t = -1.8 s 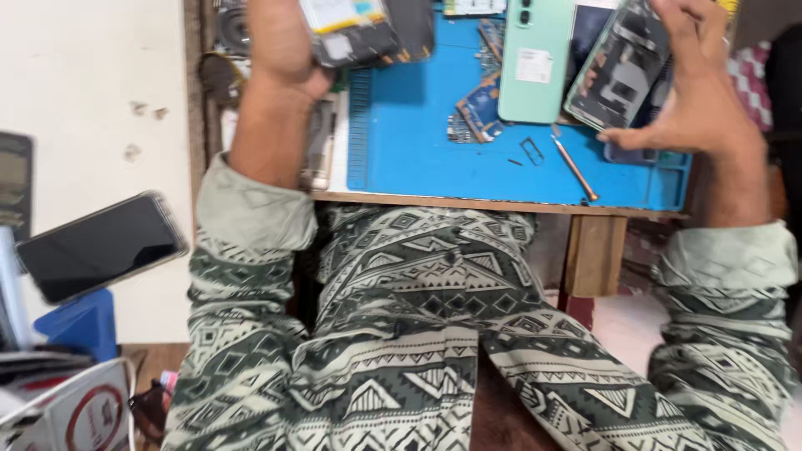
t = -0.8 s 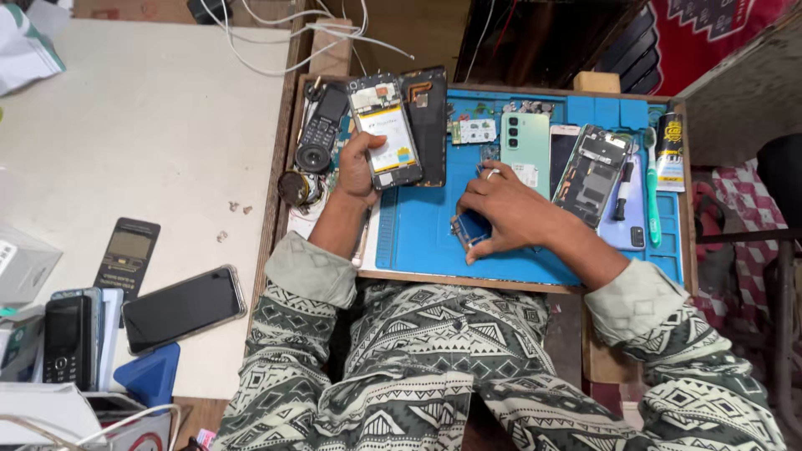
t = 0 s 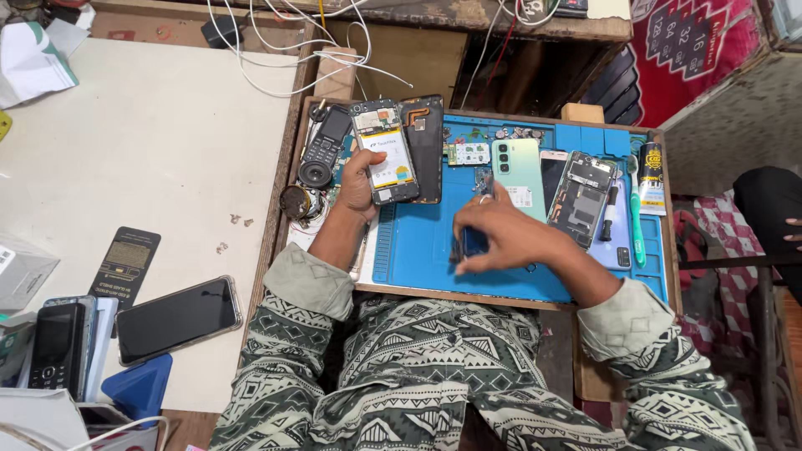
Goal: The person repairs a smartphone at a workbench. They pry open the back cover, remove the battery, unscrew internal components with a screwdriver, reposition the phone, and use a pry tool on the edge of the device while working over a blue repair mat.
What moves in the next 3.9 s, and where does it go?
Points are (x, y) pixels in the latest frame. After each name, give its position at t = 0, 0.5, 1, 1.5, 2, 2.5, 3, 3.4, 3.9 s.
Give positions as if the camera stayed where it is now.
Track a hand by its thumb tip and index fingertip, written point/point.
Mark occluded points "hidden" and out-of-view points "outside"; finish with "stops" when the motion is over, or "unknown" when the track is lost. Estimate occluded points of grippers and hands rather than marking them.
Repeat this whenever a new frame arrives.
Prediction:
opened black smartphone with exposed battery: (385, 152) (418, 204) (442, 243) (437, 243) (429, 248) (437, 234) (467, 215) (430, 209) (423, 207)
black phone panel with orange flex cable: (425, 149) (453, 229) (446, 277) (445, 277) (433, 281) (449, 264) (461, 247) stops
bunch of blue circuit boards: (471, 242) (523, 122) (432, 133) (402, 156) (402, 156) (402, 156) (402, 156) hidden hidden
mint green smartphone: (519, 179) (519, 179) (519, 179) (519, 179) (514, 183) (552, 183) (563, 171) (550, 190) (551, 190)
left hand: (379, 156)/(388, 133) (413, 203)/(427, 187) (437, 246)/(461, 230) (438, 243)/(462, 225) (430, 246)/(452, 219) (435, 233)/(452, 218) (466, 211)/(484, 188) (428, 205)/(445, 180) (418, 196)/(423, 182)
right hand: (464, 273)/(463, 239) (533, 117)/(539, 95) (439, 134)/(435, 105) (461, 161)/(455, 120) (484, 223)/(512, 167) (553, 210)/(564, 169) (567, 187)/(570, 173) (552, 213)/(554, 192) (513, 279)/(518, 269)

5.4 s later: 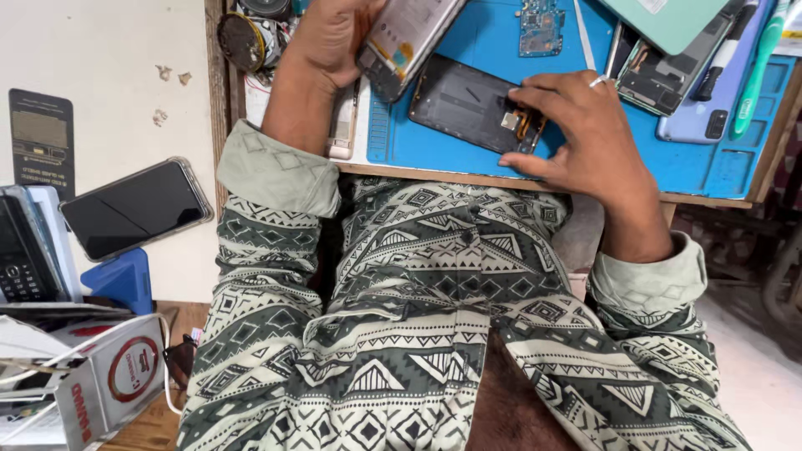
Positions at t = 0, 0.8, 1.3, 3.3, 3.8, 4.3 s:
opened black smartphone with exposed battery: (414, 28) (427, 59) (381, 19) hidden hidden (347, 5)
black phone panel with orange flex cable: (477, 106) (487, 120) (475, 120) stops
left hand: outside (417, 40)/(423, 11) outside unknown
right hand: (504, 169)/(512, 97) (577, 87)/(574, 74) (507, 172)/(511, 102) (400, 59)/(409, 51) unknown

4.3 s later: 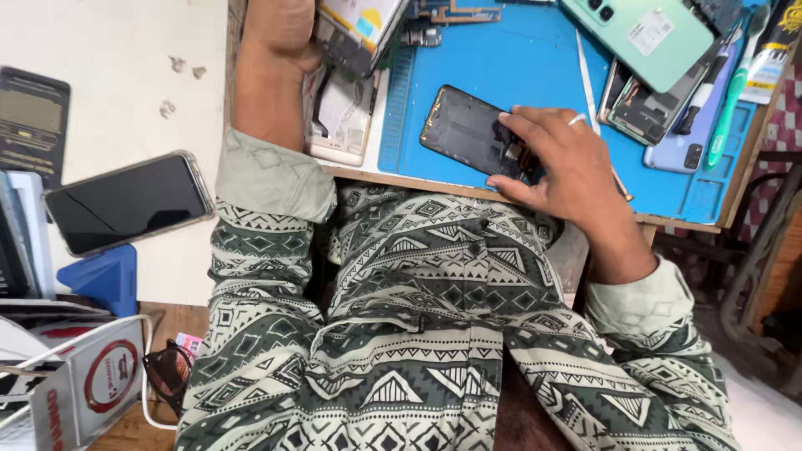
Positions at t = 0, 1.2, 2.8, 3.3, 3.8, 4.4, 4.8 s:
opened black smartphone with exposed battery: (361, 19) (480, 116) (473, 115) (473, 115) (474, 118) (484, 111) (505, 106)
black phone panel with orange flex cable: (482, 135) outside outside stops
mint green smartphone: (639, 28) (639, 28) hidden hidden hidden (740, 60) (740, 60)
small black SIM tray: (572, 151) (572, 151) (572, 151) (572, 151) (572, 151) (575, 149) (654, 78)
left hand: outside (487, 90)/(513, 57) (472, 69)/outside unknown
right hand: (487, 180)/(501, 113) (526, 9)/outside unknown

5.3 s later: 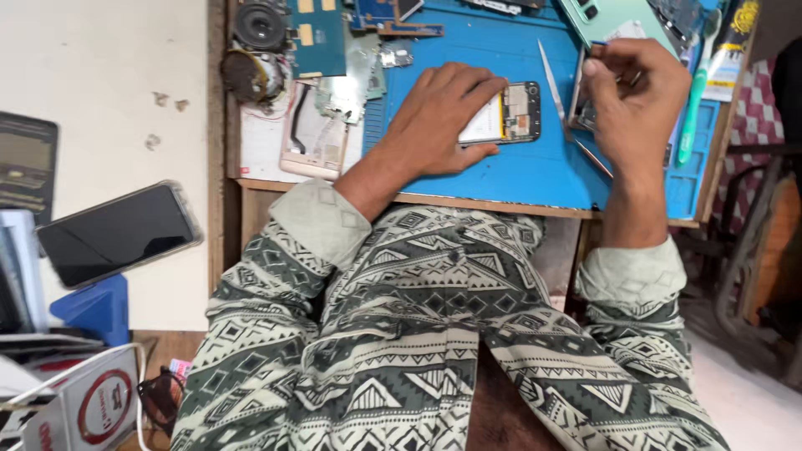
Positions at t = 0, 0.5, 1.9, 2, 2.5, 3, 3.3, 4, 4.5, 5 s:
copper precision screwdriver: (594, 159) (594, 159) (600, 94) (601, 90) (572, 112) (564, 114) (556, 117) (546, 119) (561, 117) (556, 113)
left hand: (491, 154)/(504, 82) (490, 145)/(495, 69) (474, 159)/(492, 107) (474, 157)/(492, 108) (474, 152)/(493, 105) (477, 154)/(502, 95) (468, 113)/(479, 61) (392, 39)/(433, 46) (435, 66)/(459, 54) (468, 78)/(472, 51)

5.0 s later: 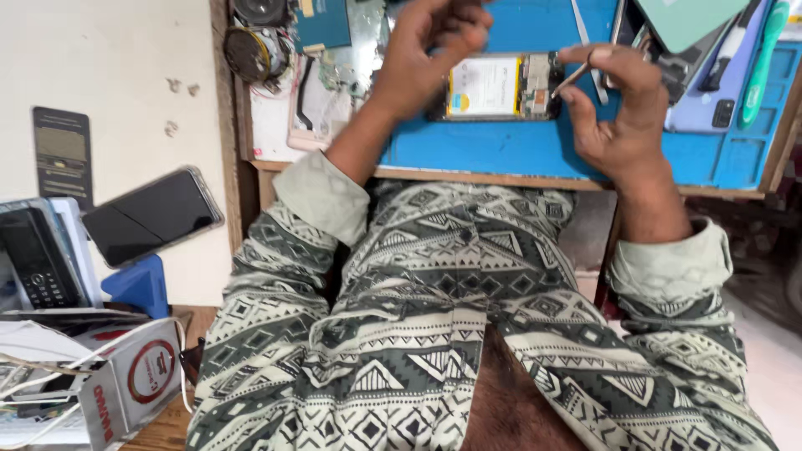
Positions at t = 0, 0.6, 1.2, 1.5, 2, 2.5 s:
opened black smartphone with exposed battery: (494, 86) (497, 88) outside outside (507, 63) (513, 60)
copper precision screwdriver: (575, 75) (613, 74) (724, 37) (715, 35) (716, 32) (695, 37)
left hand: (482, 40)/(487, 7) (490, 131)/(506, 78) outside outside (516, 76)/(501, 3) (509, 66)/(498, 4)
right hand: (564, 88)/(604, 59) (590, 80)/(661, 50) (674, 57)/(776, 31) (661, 53)/(755, 22) (662, 53)/(758, 23) (654, 53)/(740, 25)

